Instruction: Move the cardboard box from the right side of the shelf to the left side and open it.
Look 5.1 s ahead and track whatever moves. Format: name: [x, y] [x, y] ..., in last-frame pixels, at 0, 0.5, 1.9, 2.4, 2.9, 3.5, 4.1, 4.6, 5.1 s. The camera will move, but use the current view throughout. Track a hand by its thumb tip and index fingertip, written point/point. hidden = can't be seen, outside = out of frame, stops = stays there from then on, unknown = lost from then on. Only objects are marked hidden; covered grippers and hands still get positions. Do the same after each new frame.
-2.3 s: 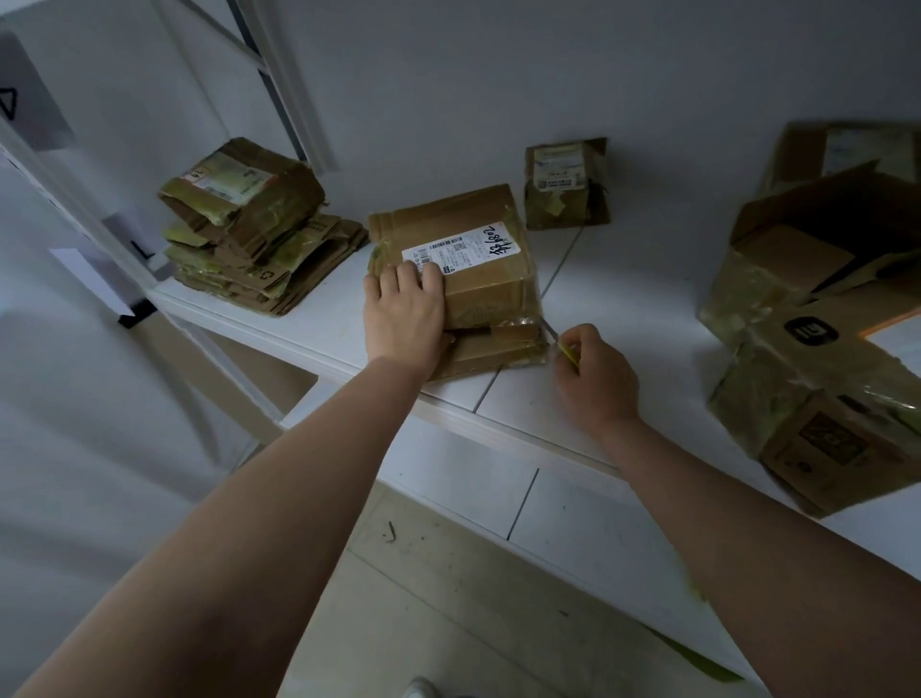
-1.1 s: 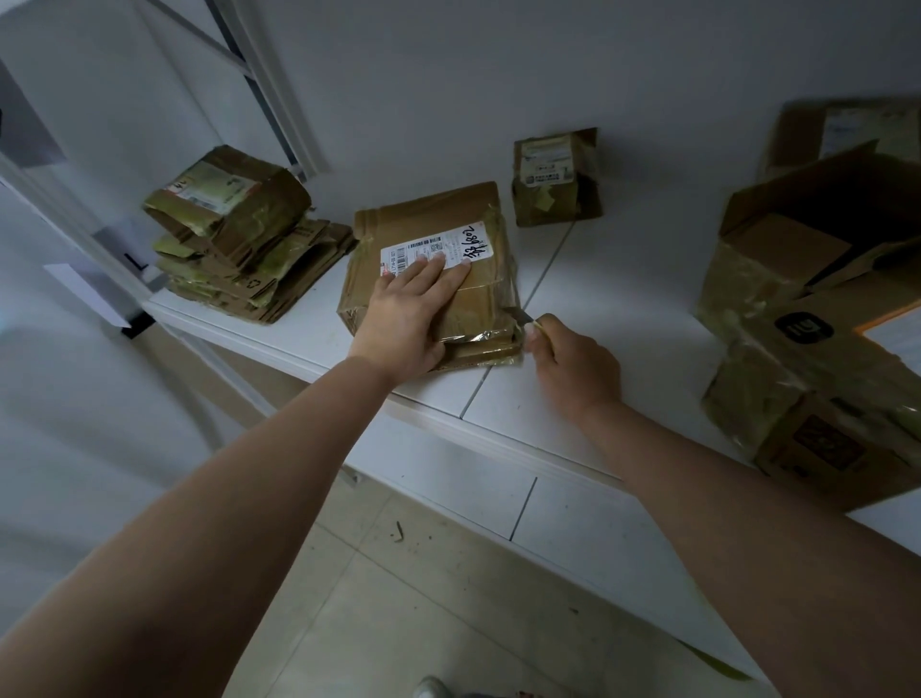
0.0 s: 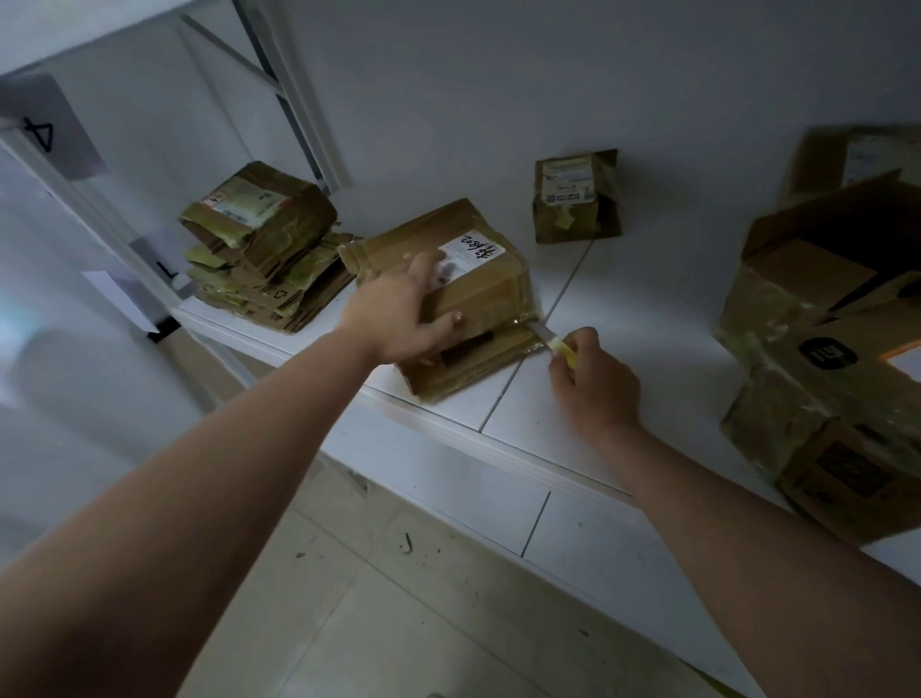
medium cardboard box with white label: [446, 291] [463, 284] [473, 289] stops
yellow utility knife: [557, 344] [541, 357] [501, 374] [580, 340] [591, 338] [539, 307] [568, 300] [573, 261] [576, 262]
left hand: [463, 313]/[439, 253] [492, 289]/[457, 301] [474, 294]/[472, 270] [437, 332]/[432, 290] [439, 357]/[434, 276] [447, 363]/[437, 272] [446, 335]/[444, 283] [442, 280]/[414, 266] [433, 274]/[411, 274]
right hand: [560, 350]/[569, 349] [542, 364]/[547, 355] [511, 387]/[510, 363] [577, 357]/[584, 349] [585, 351]/[593, 352] [544, 357]/[556, 289] [543, 307]/[543, 267] [539, 252]/[565, 243] [550, 243]/[546, 261]

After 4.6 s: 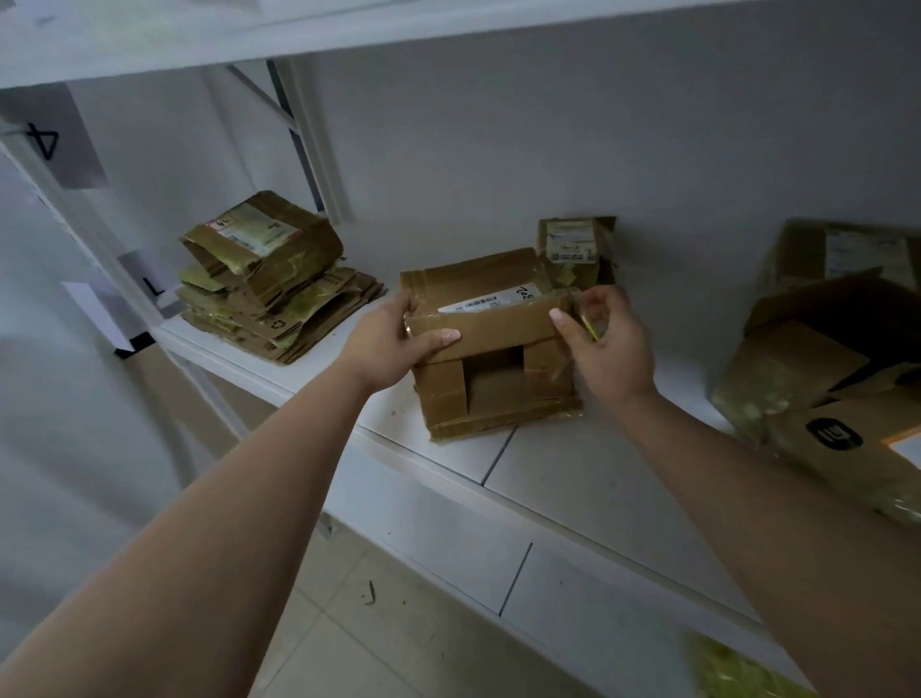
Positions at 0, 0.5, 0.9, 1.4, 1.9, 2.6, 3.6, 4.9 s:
medium cardboard box with white label: [489, 340] [488, 341] [494, 343] [491, 342] [480, 331] [491, 346] [511, 342] [510, 355]
yellow utility knife: [587, 322] [592, 324] [654, 340] [653, 324] [582, 342] [601, 362] [613, 290] hidden
left hand: [459, 329]/[429, 312] [450, 323]/[424, 319] [444, 334]/[436, 330] [443, 365]/[391, 312] [484, 363]/[388, 334] [408, 413]/[395, 345] [372, 386]/[440, 339] [459, 340]/[446, 320]
right hand: [556, 311]/[579, 304] [569, 304]/[561, 319] [641, 330]/[616, 338] [632, 342]/[628, 327] [514, 355]/[579, 341] [577, 374]/[582, 364] [610, 291]/[594, 284] [581, 338]/[570, 346]

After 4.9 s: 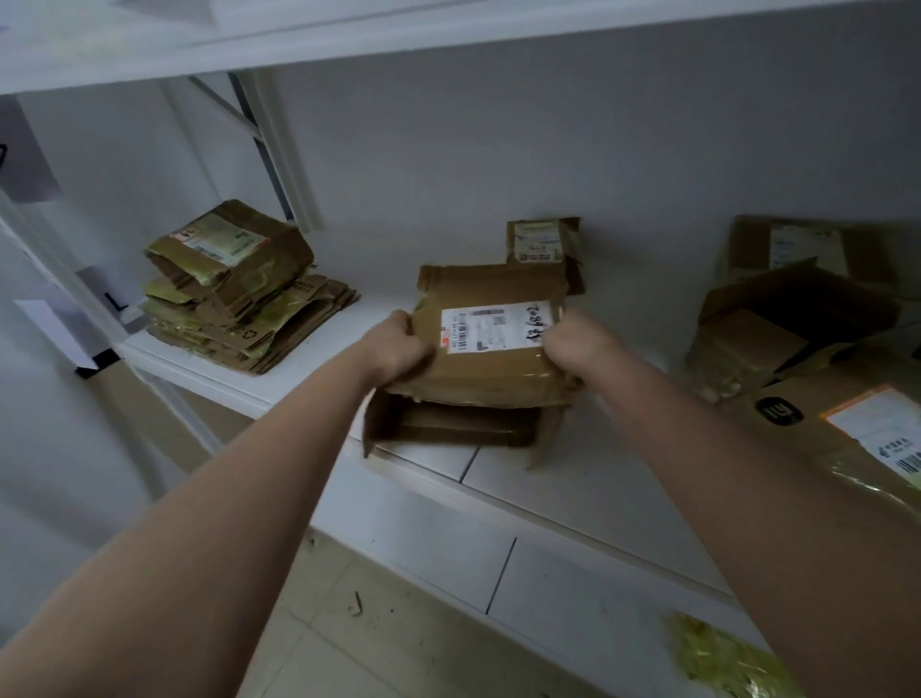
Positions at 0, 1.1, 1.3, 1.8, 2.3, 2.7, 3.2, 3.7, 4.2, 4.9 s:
medium cardboard box with white label: [482, 353] [441, 384] [442, 386] [477, 448] [474, 439] [475, 413] [482, 407] [483, 417] stops
yellow utility knife: hidden [544, 311] [580, 319] [611, 339] [531, 367] [539, 356] [524, 382] [522, 392] [546, 375] [534, 427]
left hand: [432, 340]/[419, 322] [444, 381]/[408, 315] [446, 384]/[413, 317] [478, 463]/[447, 397] [487, 429]/[435, 398] [479, 416]/[443, 418] [500, 406]/[466, 356] [503, 415]/[478, 365] [506, 422]/[474, 364] [525, 444]/[497, 392]
right hand: [549, 334]/[540, 342] [523, 334]/[507, 333] [562, 347]/[542, 344] [589, 340]/[565, 345] [544, 388]/[542, 368] [547, 380]/[546, 366] [512, 382]/[513, 341] [512, 390]/[514, 351] [530, 364]/[532, 358] [526, 430]/[533, 386]

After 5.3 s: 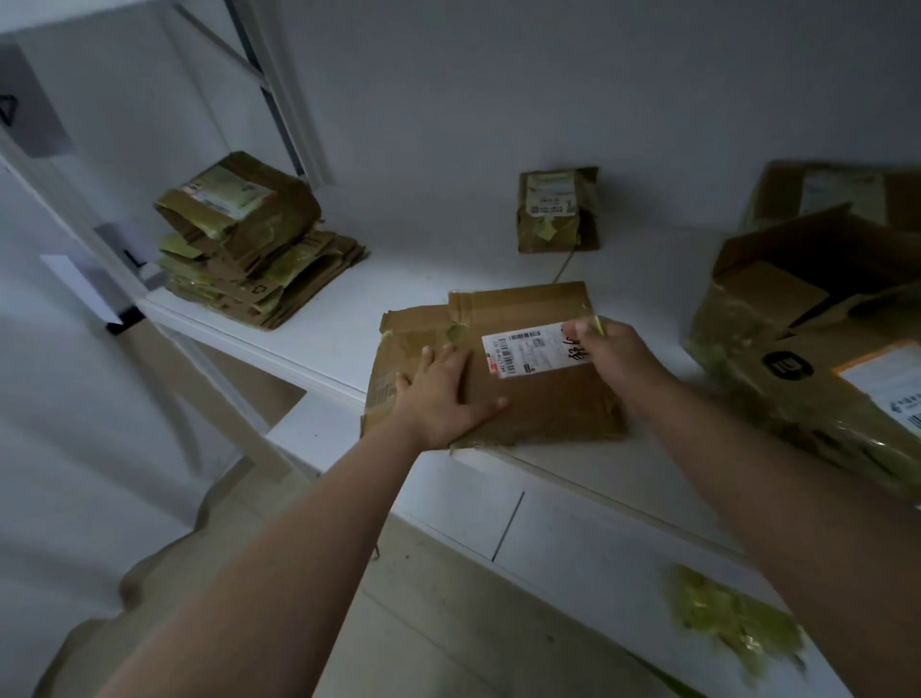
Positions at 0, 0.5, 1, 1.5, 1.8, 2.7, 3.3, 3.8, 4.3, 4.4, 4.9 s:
medium cardboard box with white label: [497, 367] [491, 366] [389, 245] [243, 172] [239, 195] [272, 260] [277, 257] [289, 261] [308, 269] [309, 270] [310, 249]
yellow utility knife: [599, 325] [584, 333] [482, 230] [316, 176] [294, 195] [277, 245] [285, 247] [298, 247] [317, 258] [320, 258] [356, 210]
left hand: [507, 388]/[475, 344] [455, 405]/[373, 376] [311, 246]/[245, 191] [164, 152]/[123, 98] [170, 175]/[145, 137] [254, 236]/[257, 215] [218, 229]/[214, 219] [229, 234]/[221, 225] [252, 246]/[241, 230] [253, 246]/[243, 230] [250, 231]/[235, 187]
right hand: [573, 321]/[555, 330] [582, 347]/[594, 332] [473, 257]/[484, 223] [307, 182]/[325, 171] [283, 201]/[302, 184] [271, 248]/[276, 226] [275, 246]/[282, 227] [290, 247]/[295, 226] [312, 262]/[314, 233] [312, 260]/[317, 235] [344, 198]/[338, 203]

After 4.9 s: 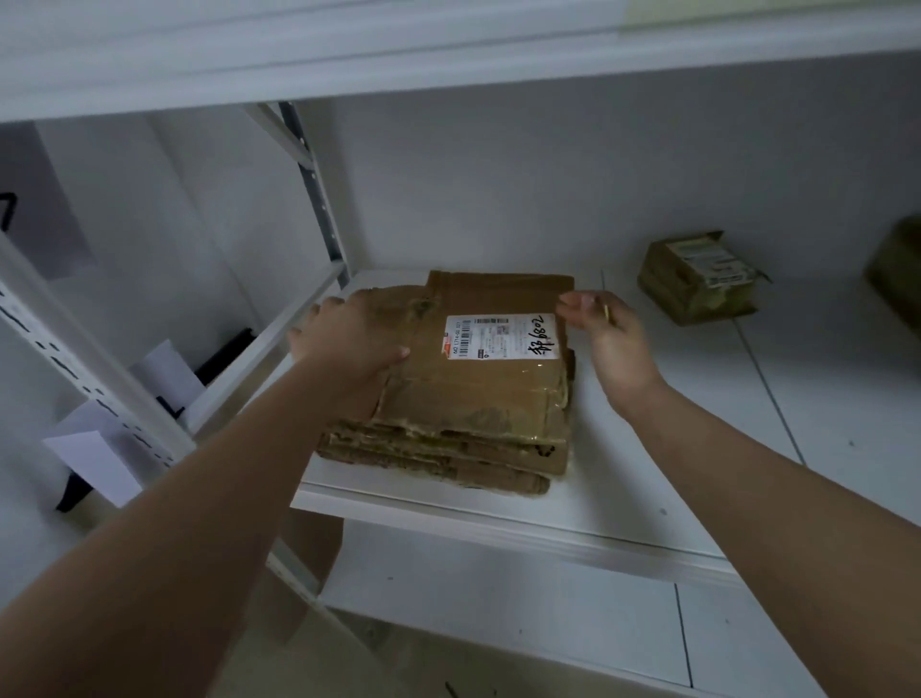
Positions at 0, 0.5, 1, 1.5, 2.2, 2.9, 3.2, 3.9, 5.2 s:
medium cardboard box with white label: [458, 357] [440, 351] [469, 345] stops
yellow utility knife: [606, 309] [710, 336] [776, 274] [792, 254] [863, 394] [859, 416] [846, 412] [878, 455] outside
small taped cardboard box: [698, 279] [698, 279] [683, 277] [667, 295] [723, 393] [703, 398] [709, 413] [705, 416] [702, 421]
left hand: [408, 348]/[364, 291] [581, 312]/[567, 258] [696, 340]/[673, 287] [677, 350]/[650, 297] [815, 421]/[744, 345] [838, 429]/[757, 367] [875, 449]/[774, 387] [883, 443]/[776, 391] [916, 450]/[778, 417]
right hand: [585, 297]/[564, 302] [694, 320]/[677, 322] [768, 275]/[752, 267] [765, 266]/[743, 260] [841, 401]/[868, 400] [870, 423]/[854, 423] [849, 416]/[841, 417] [884, 459]/[880, 469] outside

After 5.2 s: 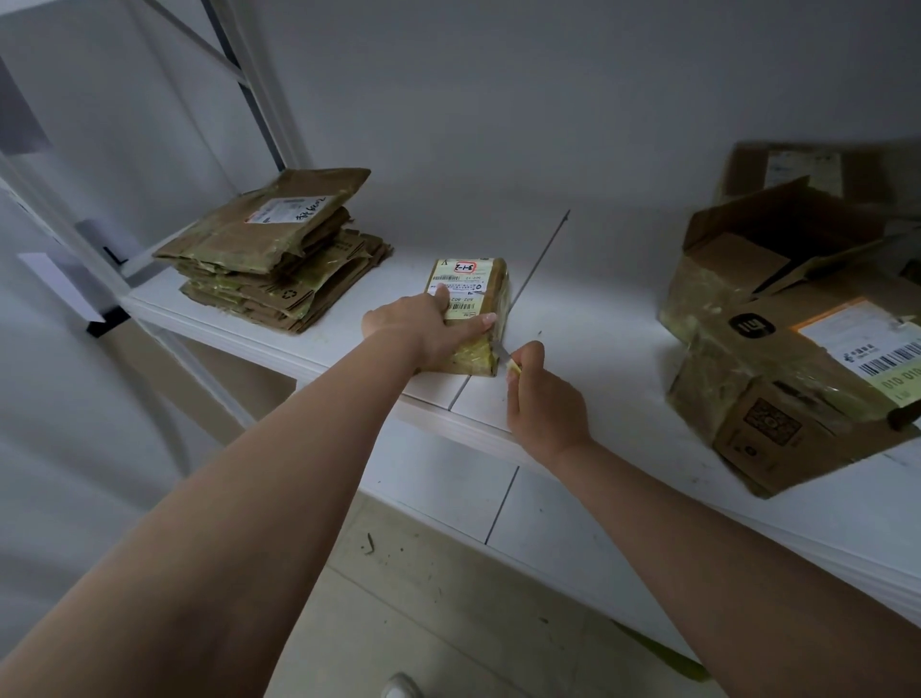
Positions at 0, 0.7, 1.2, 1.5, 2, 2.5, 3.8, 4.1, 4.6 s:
yellow utility knife: [512, 363] [500, 379] [517, 358] [506, 351] [495, 357] [513, 362] [469, 421] [472, 415] [464, 344]
small taped cardboard box: [465, 312] [467, 313] [436, 326] [436, 325] [437, 326] [440, 327] [436, 337] [436, 336] [429, 325]
left hand: [492, 315]/[445, 293] [491, 323]/[442, 303] [441, 341]/[419, 288] [438, 336]/[421, 287] [441, 336]/[424, 286] [429, 345]/[418, 293] [422, 339]/[417, 299] [429, 358]/[414, 301] [412, 364]/[412, 303]
right hand: [512, 369]/[516, 362] [513, 394]/[514, 374] [526, 361]/[525, 357] [515, 351]/[515, 349] [510, 365]/[502, 349] [516, 368]/[524, 350] [463, 418]/[458, 406] [469, 401]/[460, 390] [462, 359]/[464, 313]

